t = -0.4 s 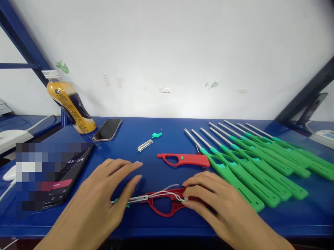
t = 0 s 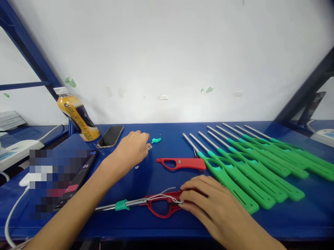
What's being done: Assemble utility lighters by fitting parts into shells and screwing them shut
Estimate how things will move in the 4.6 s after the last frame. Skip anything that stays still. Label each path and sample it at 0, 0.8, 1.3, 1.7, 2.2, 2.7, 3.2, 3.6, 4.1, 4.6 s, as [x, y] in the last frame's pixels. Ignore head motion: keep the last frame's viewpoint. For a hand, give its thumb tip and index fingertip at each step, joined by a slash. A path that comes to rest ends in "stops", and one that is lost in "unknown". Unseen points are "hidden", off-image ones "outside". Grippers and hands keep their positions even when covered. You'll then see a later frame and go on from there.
red lighter body with metal barrel: [170, 203] [171, 202] [171, 203] [172, 202] [173, 204] [174, 202] [176, 201] stops
teal plastic trigger: [156, 140] [152, 186] [157, 194] [161, 199] [165, 205] [168, 206] [171, 205] [172, 205] [172, 204] [172, 200]
left hand: [151, 146]/[149, 140] [159, 187]/[160, 183] unknown

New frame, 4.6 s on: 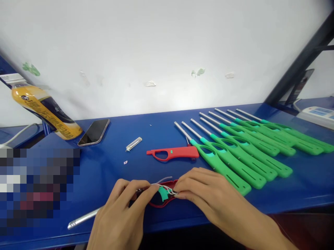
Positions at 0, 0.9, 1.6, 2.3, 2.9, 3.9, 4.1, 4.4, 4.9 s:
left hand: [139, 196]/[157, 187] [143, 191]/[158, 186] [155, 198]/[161, 188] [128, 199]/[138, 190] [131, 201]/[142, 195] [144, 192]/[155, 191] [143, 193]/[155, 192] [143, 194]/[155, 192] [140, 192]/[150, 187]
right hand: [179, 194]/[173, 199] [178, 194]/[173, 197] [179, 197]/[175, 201] [179, 197]/[177, 202] [179, 195]/[176, 200] [172, 182]/[157, 184] [177, 183]/[159, 187] [179, 184]/[161, 189] [178, 182]/[165, 184]

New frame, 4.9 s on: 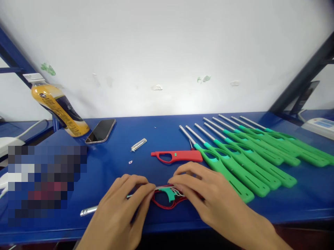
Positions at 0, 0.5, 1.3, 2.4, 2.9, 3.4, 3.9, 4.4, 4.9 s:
clear fuel tank: [139, 144] [139, 144] [170, 155] [185, 196] [184, 197] [184, 196] [197, 174] [196, 176] [199, 176]
small white lever piece: [130, 162] [130, 162] [147, 175] hidden [171, 201] [176, 198] [188, 176] [185, 177] [182, 178]
left hand: [146, 191]/[155, 187] [127, 162]/[131, 158] [143, 175]/[147, 178] unknown
right hand: [182, 184]/[170, 185] [171, 149]/[155, 148] [184, 153]/[167, 157] [193, 195]/[174, 196] [188, 196]/[175, 202] [191, 185]/[181, 188] [201, 172]/[190, 170] [201, 174]/[188, 171] [201, 176]/[186, 173]

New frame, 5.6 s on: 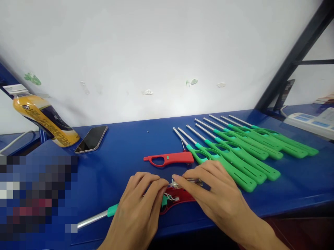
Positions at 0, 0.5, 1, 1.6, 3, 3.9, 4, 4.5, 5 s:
small white lever piece: [173, 184] [173, 186] [172, 185] [172, 188] [175, 190] [176, 188] [176, 187] [176, 189] [177, 192]
left hand: [159, 186]/[169, 186] [159, 188]/[170, 188] [158, 186]/[168, 185] [161, 188]/[170, 192] [133, 204]/[140, 199] [148, 197]/[158, 186] [149, 195]/[158, 187] [146, 197]/[158, 192] [144, 196]/[157, 191]
right hand: [189, 180]/[175, 178] [188, 181]/[174, 181] [188, 182]/[174, 180] [187, 186]/[174, 184] [193, 189]/[175, 184] [195, 189]/[176, 184] [196, 188]/[177, 183] [195, 188]/[178, 185] [195, 194]/[174, 188]

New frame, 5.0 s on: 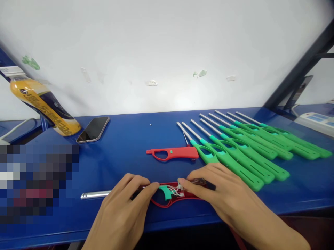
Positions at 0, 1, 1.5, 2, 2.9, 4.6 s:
red shell cover half: [173, 153] [173, 153] [173, 153] [172, 154] [174, 194] [176, 196]
left hand: [146, 189]/[159, 185] [148, 188]/[161, 187] [145, 189]/[159, 187] [142, 193]/[156, 184] [139, 195]/[152, 183] [129, 198]/[144, 184]
right hand: [198, 189]/[177, 182] [194, 192]/[180, 196] [199, 187]/[183, 182] [183, 159]/[170, 149] [188, 200]/[177, 194] unknown

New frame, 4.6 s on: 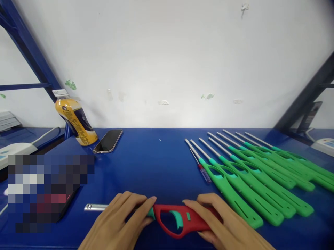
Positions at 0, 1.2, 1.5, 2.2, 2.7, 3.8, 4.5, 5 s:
red lighter body with metal barrel: [181, 219] [184, 228] [184, 229] [182, 221] [173, 211] [166, 207] stops
red shell cover half: [188, 219] [192, 228] [192, 228] [187, 226] [181, 219] hidden hidden hidden
teal plastic trigger: [178, 219] [181, 227] [181, 227] [171, 217] [164, 211] hidden hidden hidden
tiny screw: [160, 140] [160, 140] [160, 140] [160, 140] [160, 140] [160, 138] [183, 190] [186, 189]
left hand: [141, 214]/[156, 201] [135, 222]/[161, 207] [134, 223]/[162, 206] [147, 218]/[165, 211] [149, 207]/[159, 201] [156, 214]/[170, 195] stops

